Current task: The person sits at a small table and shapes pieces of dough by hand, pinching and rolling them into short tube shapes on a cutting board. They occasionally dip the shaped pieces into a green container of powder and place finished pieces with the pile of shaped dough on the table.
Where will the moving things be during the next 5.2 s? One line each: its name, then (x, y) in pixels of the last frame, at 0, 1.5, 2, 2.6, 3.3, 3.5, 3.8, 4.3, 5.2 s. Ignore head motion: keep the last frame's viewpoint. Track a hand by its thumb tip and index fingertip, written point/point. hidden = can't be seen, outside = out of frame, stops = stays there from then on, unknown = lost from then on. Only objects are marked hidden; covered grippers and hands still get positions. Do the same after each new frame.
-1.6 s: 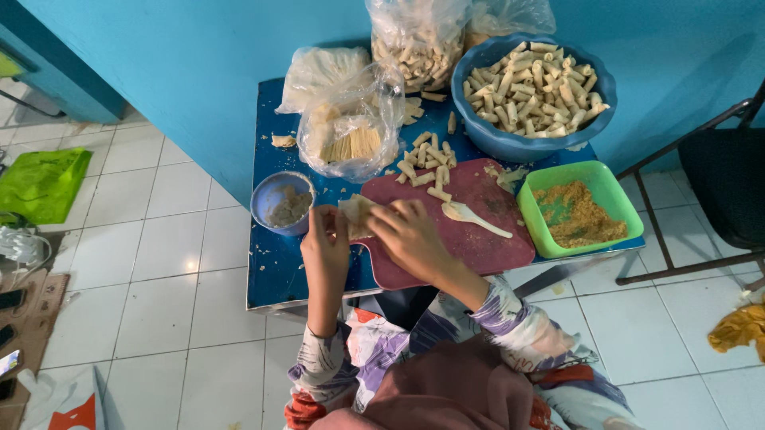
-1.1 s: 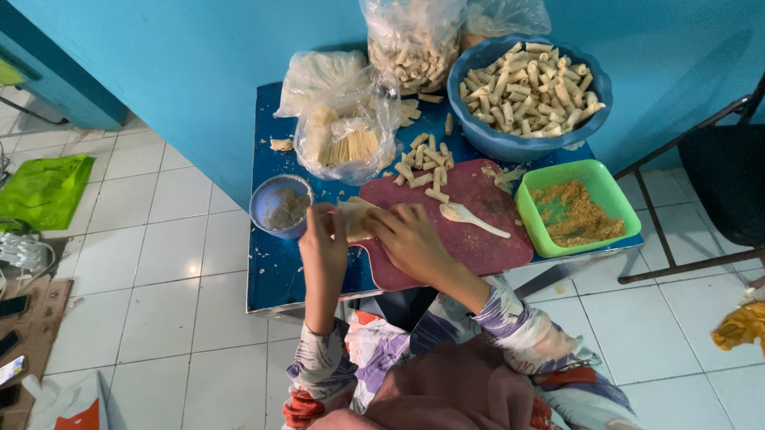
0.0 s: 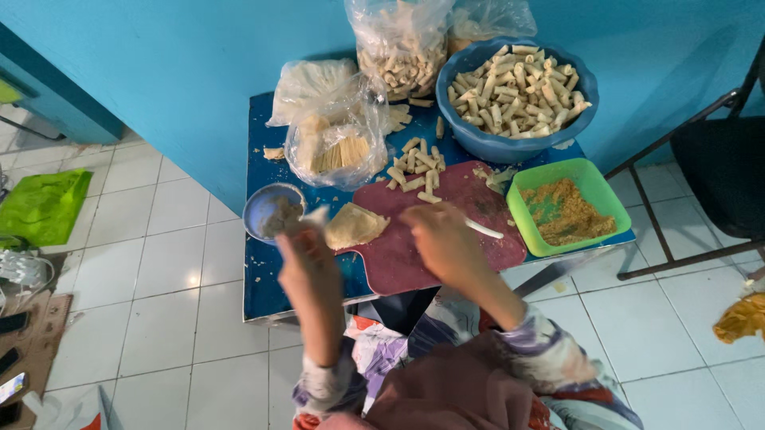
white plastic spoon: (475, 226) (447, 217) (445, 207) (476, 217) stops
thin dough wrapper: (313, 220) (435, 245) (436, 244) (433, 246) (433, 246) (433, 246) (433, 246) (433, 246) (426, 247)
left hand: (314, 235)/(304, 228) (430, 267)/(428, 250) (431, 268)/(430, 250) (405, 256)/(396, 251) (413, 256)/(406, 255) (413, 257)/(403, 252) (413, 256)/(403, 250) (412, 254)/(403, 243) (412, 254)/(403, 242)
right hand: (415, 230)/(404, 214) (473, 234)/(461, 220) (471, 226)/(461, 213) (495, 253)/(482, 236) (549, 229)/(574, 240) (544, 233)/(547, 232) (544, 229)/(542, 225) (561, 205)/(560, 206) (432, 253)/(431, 244)

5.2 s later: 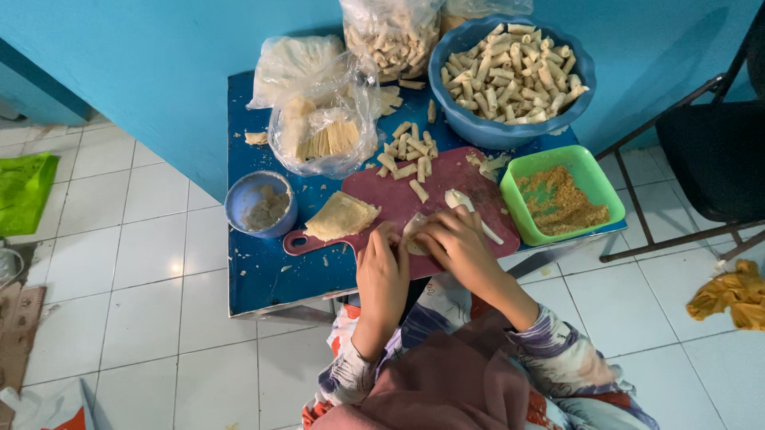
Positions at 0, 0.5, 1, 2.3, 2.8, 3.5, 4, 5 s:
thin dough wrapper: (416, 234) (423, 235) (422, 234) (418, 232) (417, 225) (414, 224) (415, 223) (412, 211)
left hand: (402, 241)/(392, 229) (410, 242)/(401, 231) (413, 247)/(413, 233) (411, 254)/(415, 242) (413, 234)/(410, 228) (411, 238)/(404, 232) (407, 228)/(407, 219) (395, 229)/(399, 196)
right hand: (422, 240)/(422, 231) (446, 234)/(450, 227) (442, 236)/(449, 229) (427, 263)/(424, 241) (429, 233)/(427, 225) (427, 238)/(422, 225) (429, 232)/(423, 218) (429, 224)/(415, 202)

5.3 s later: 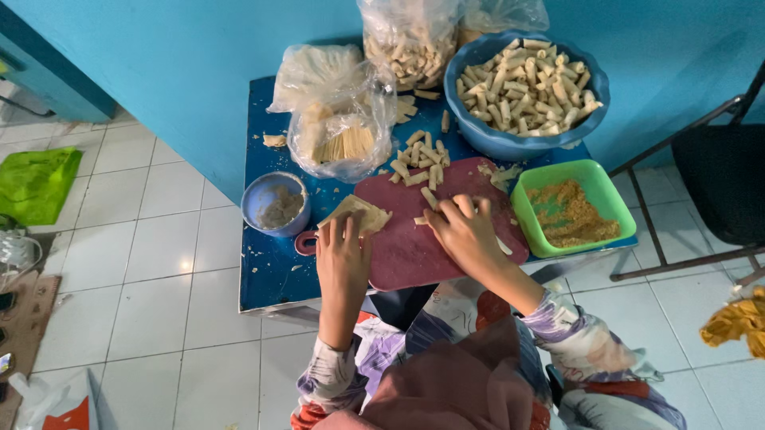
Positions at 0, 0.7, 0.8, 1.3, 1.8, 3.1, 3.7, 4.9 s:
white plastic spoon: (493, 238) (482, 225) (481, 224) (476, 218) (454, 225) (474, 222) (467, 223) (467, 223)
thin dough wrapper: (423, 220) (430, 161) hidden hidden hidden hidden hidden hidden
thin dough wrapper: (356, 215) (362, 216) (361, 216) (428, 241) (428, 247) stops
left hand: (367, 233)/(358, 210) (344, 220)/(341, 215) (343, 220)/(339, 215) (438, 255)/(434, 256) (434, 282)/(444, 258) (417, 260)/(408, 252) (416, 262)/(411, 248) (402, 253)/(396, 245)
right hand: (425, 226)/(427, 212) (429, 188)/(429, 171) (418, 190)/(425, 178) (485, 231)/(488, 205) (465, 245)/(445, 227) (493, 253)/(479, 237) (540, 215)/(534, 195) (458, 232)/(465, 233)

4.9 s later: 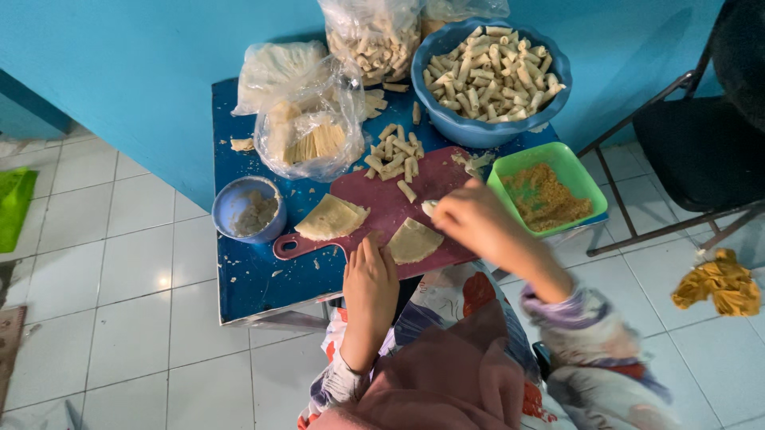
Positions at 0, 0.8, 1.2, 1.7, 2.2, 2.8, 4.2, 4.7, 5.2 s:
left hand: (385, 248)/(378, 241) (398, 253)/(374, 236) (394, 248)/(382, 241) (409, 250)/(404, 238) (416, 246)/(405, 243) (410, 271)/(418, 251) (412, 249)/(408, 241) (409, 245)/(408, 237) (407, 243)/(402, 233)
right hand: (439, 222)/(445, 223) (414, 242)/(416, 236) (435, 241)/(440, 233) (434, 239)/(441, 233) (431, 241)/(426, 233) (430, 251)/(424, 240) (429, 253)/(422, 237) (431, 247)/(421, 231) (426, 244)/(415, 226)

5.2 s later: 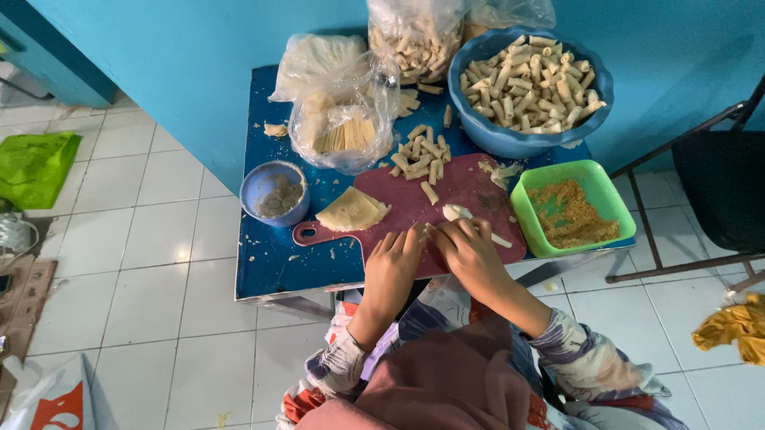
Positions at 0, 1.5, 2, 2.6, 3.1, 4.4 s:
white plastic spoon: (466, 220) (466, 220) (466, 220) (468, 216) (444, 221) (446, 217)
thin dough wrapper: (428, 232) (429, 233) (445, 166) (457, 172) stops
thin dough wrapper: hidden (360, 207) (319, 192) (412, 228) (420, 239) (427, 238)
left hand: (422, 245)/(418, 235) (357, 214)/(354, 211) (309, 201)/(305, 198) (426, 232)/(418, 238) (430, 263)/(437, 245) (434, 263)/(440, 246)
right hand: (441, 248)/(432, 229) (430, 236)/(430, 224) (447, 168)/(454, 167) (477, 227)/(477, 210) (456, 238)/(435, 220) (466, 232)/(448, 220)

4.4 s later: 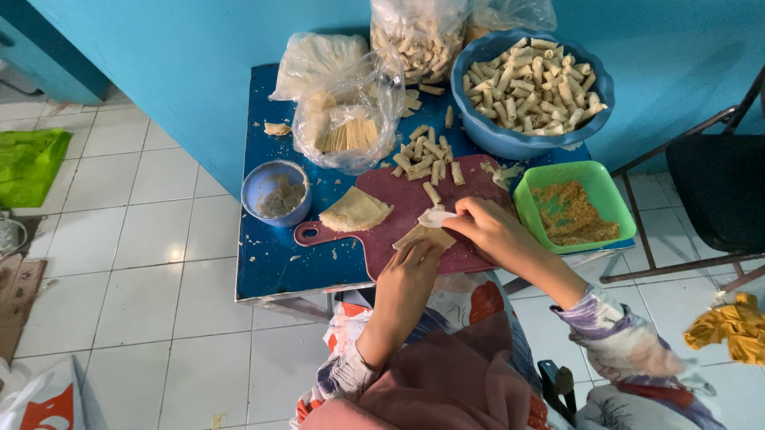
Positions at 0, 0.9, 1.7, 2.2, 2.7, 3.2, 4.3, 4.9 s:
white plastic spoon: (446, 217) (445, 210) (470, 219) stops
left hand: (433, 264)/(439, 247) (433, 262)/(439, 246) (430, 264)/(434, 248) (396, 247)/(387, 245) (404, 250)/(398, 247) (407, 250)/(400, 236) (418, 254)/(399, 230) (425, 256)/(414, 233)
right hand: (465, 233)/(447, 221) (466, 225)/(445, 212) (482, 246)/(482, 235) (553, 233)/(545, 223) (553, 231)/(544, 225) (559, 205)/(559, 204) (433, 240)/(437, 232) (447, 243)/(455, 236)

